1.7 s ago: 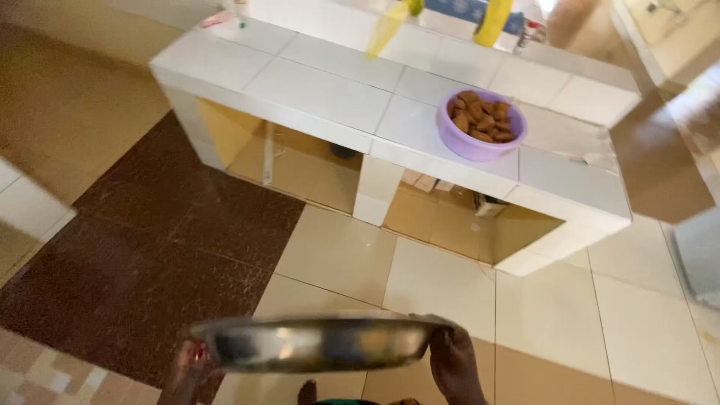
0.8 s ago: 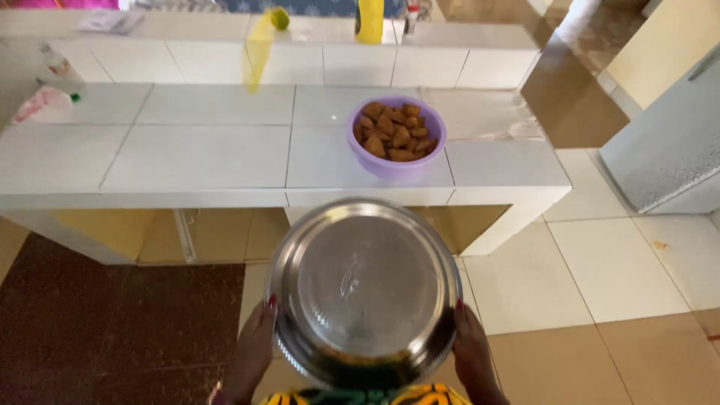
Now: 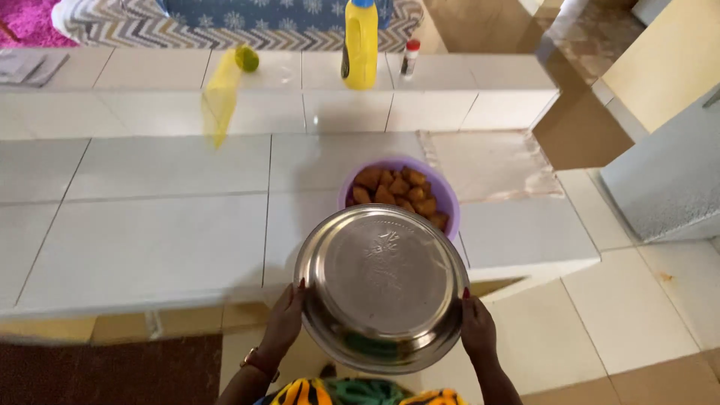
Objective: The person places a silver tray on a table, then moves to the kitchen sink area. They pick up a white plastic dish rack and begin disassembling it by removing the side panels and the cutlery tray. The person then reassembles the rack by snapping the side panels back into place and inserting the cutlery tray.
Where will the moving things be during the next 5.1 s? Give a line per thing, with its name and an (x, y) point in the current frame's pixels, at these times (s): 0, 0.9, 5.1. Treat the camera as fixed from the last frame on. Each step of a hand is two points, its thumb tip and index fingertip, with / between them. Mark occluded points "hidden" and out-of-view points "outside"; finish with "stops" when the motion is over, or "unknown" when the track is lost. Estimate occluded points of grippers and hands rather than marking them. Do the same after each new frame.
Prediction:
round silver tray: (381, 286) (398, 205) hidden
left hand: (301, 282)/(313, 294) (339, 220)/(342, 223) unknown
right hand: (467, 295)/(464, 317) (456, 196)/(462, 217) unknown

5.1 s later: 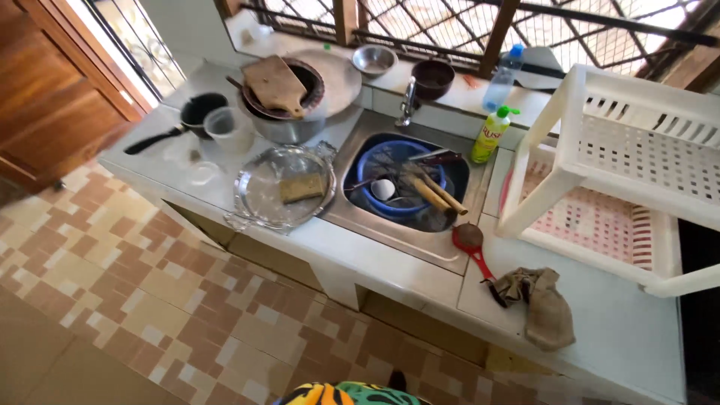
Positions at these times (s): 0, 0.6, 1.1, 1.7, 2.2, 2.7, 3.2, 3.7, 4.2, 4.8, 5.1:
brown dish cloth: (538, 301) (532, 277) (462, 273) (456, 277) stops
white dish rack top basket: (647, 135) (647, 135) (647, 135) (647, 135) (688, 142) (698, 146) (692, 151) (712, 161) outside (576, 179) (511, 196)
white dish rack bottom basket with posts: (591, 219) (591, 219) (591, 219) (591, 219) (610, 239) (639, 259) (634, 262) (538, 209) (538, 193) (432, 216) (398, 224)
white plastic rack post: (548, 116) (548, 116) (548, 116) (548, 116) hidden hidden hidden (535, 135) (551, 111) (445, 144) (413, 146)
silver table knife: hidden hidden hidden (626, 196) (623, 188) (638, 203) (633, 206) (674, 219) (705, 223) (546, 247) (497, 261)

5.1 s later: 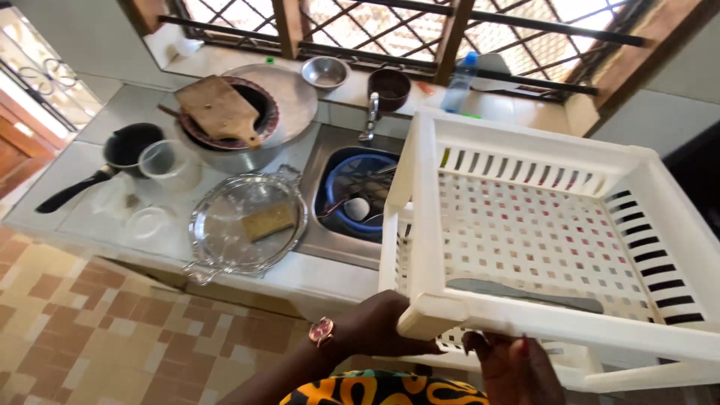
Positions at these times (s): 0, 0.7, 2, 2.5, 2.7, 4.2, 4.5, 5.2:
white dish rack top basket: (551, 242) (547, 175) (657, 225) (646, 247) (647, 252) (598, 224) (610, 225) (597, 233)
white dish rack bottom basket with posts: (397, 253) (391, 194) (513, 212) (491, 219) (495, 217) (434, 210) (433, 219) (432, 257)
white plastic rack post: (403, 169) (485, 74) (603, 128) (599, 134) (599, 136) (522, 120) (518, 125) (532, 118)
left hand: (433, 352)/(424, 334) (465, 303)/(501, 287) (566, 330)/(592, 316) (605, 350)/(615, 331) (617, 358)/(618, 339) (644, 350)/(645, 322) (661, 360)/(647, 316) (533, 156)/(528, 97)
right hand: (526, 341)/(507, 318) (620, 331)/(556, 300) (600, 349)/(669, 279) (621, 340)/(673, 316) (614, 338)/(675, 313) (672, 310)/(649, 291) (684, 314)/(653, 295) (688, 324)/(643, 309)

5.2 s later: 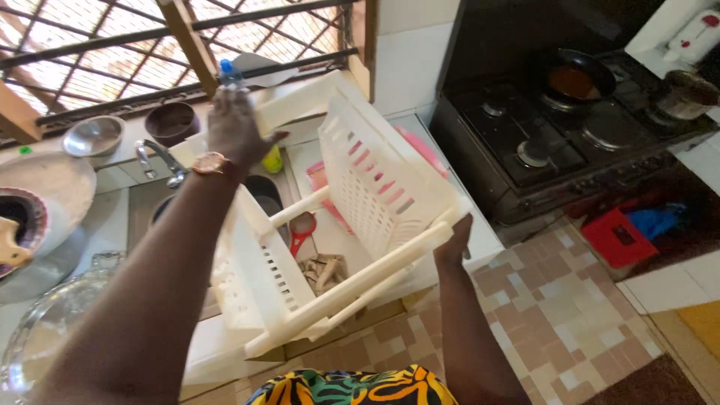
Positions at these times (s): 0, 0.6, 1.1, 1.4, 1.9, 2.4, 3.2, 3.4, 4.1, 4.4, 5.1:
white dish rack top basket: (385, 174) (406, 204) (404, 230) (409, 239) (446, 228) (478, 214) (440, 180) (429, 181) (453, 177) (435, 189) (430, 208)
white dish rack bottom basket with posts: (257, 276) (268, 310) (276, 330) (307, 344) (351, 338) (347, 335) (303, 241) (295, 237) (307, 233) (302, 252) (307, 274)
white plastic rack post: (281, 105) (299, 134) (325, 142) (350, 143) (426, 134) (449, 117) (320, 123) (311, 131) (327, 125) (311, 138) (322, 149)
left hand: (285, 142)/(242, 95) (294, 156)/(278, 134) (318, 164)/(305, 145) (345, 168)/(333, 146) (405, 157)/(405, 158) (424, 157)/(402, 134) (436, 302)/(429, 271) (450, 312)/(435, 280) (457, 314)/(438, 282) (484, 322)/(437, 291) (405, 245)/(373, 207)
right hand: (469, 210)/(444, 215) (501, 209)/(477, 214) (397, 137)/(414, 155) (435, 140)/(453, 158) (497, 177)/(512, 156) (561, 133)/(535, 168) (539, 225)/(520, 219) (513, 253)/(526, 230) (528, 207)/(527, 207) (531, 221)/(523, 219) (447, 193)/(476, 212)

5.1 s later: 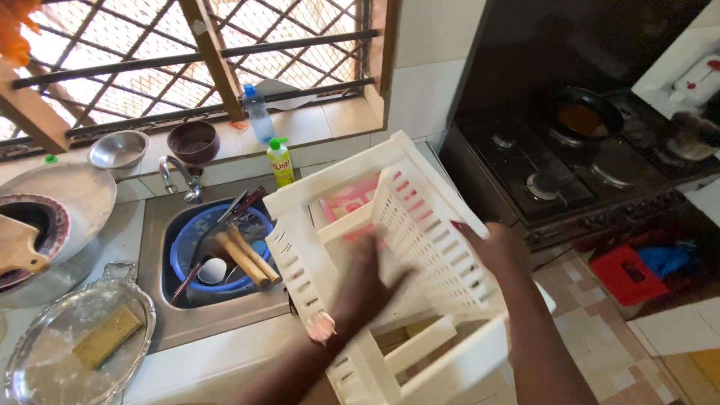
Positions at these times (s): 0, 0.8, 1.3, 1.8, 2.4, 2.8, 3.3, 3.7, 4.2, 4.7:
white dish rack top basket: (439, 236) (454, 173) (449, 212) (471, 242) (455, 248) (436, 213) (438, 209) (432, 209) (436, 205) (436, 213)
white dish rack bottom basket with posts: (315, 292) (303, 271) (296, 225) (320, 242) (281, 328) (313, 333) (377, 361) (402, 373) (411, 380) (415, 397)
white plastic rack post: (338, 173) (334, 83) (369, 125) (401, 142) (360, 159) (351, 150) (368, 166) (392, 195) (395, 202) (412, 216)
left hand: (413, 271)/(384, 232) (313, 207)/(304, 166) (349, 304)/(359, 293) (401, 349)/(379, 341) (341, 209)/(314, 137) (333, 189)/(315, 176) (344, 242)/(333, 208) (385, 288)/(359, 228) (392, 300)/(364, 233) (387, 336)/(380, 259)
right hand: (456, 222)/(483, 243) (480, 246)/(499, 236) (431, 316)/(447, 287) (484, 176)/(495, 202) (451, 215)/(482, 207) (453, 180)/(477, 176) (474, 146)/(473, 167) (464, 114)/(458, 155) (453, 101)/(456, 148) (459, 102)/(451, 132)

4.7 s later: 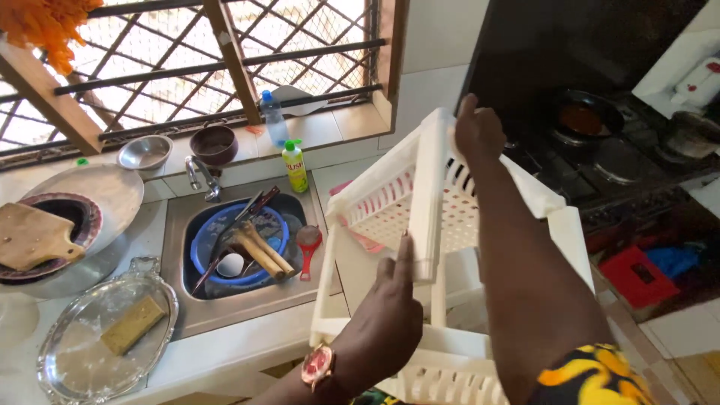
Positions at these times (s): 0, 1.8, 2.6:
white dish rack top basket: (450, 197) hidden (625, 249)
white dish rack bottom basket with posts: (433, 366) (380, 234) (363, 250)
white plastic rack post: (428, 200) hidden (557, 303)
left hand: (408, 302)/(400, 234) (350, 287)/(369, 271) (422, 258)/(415, 253)

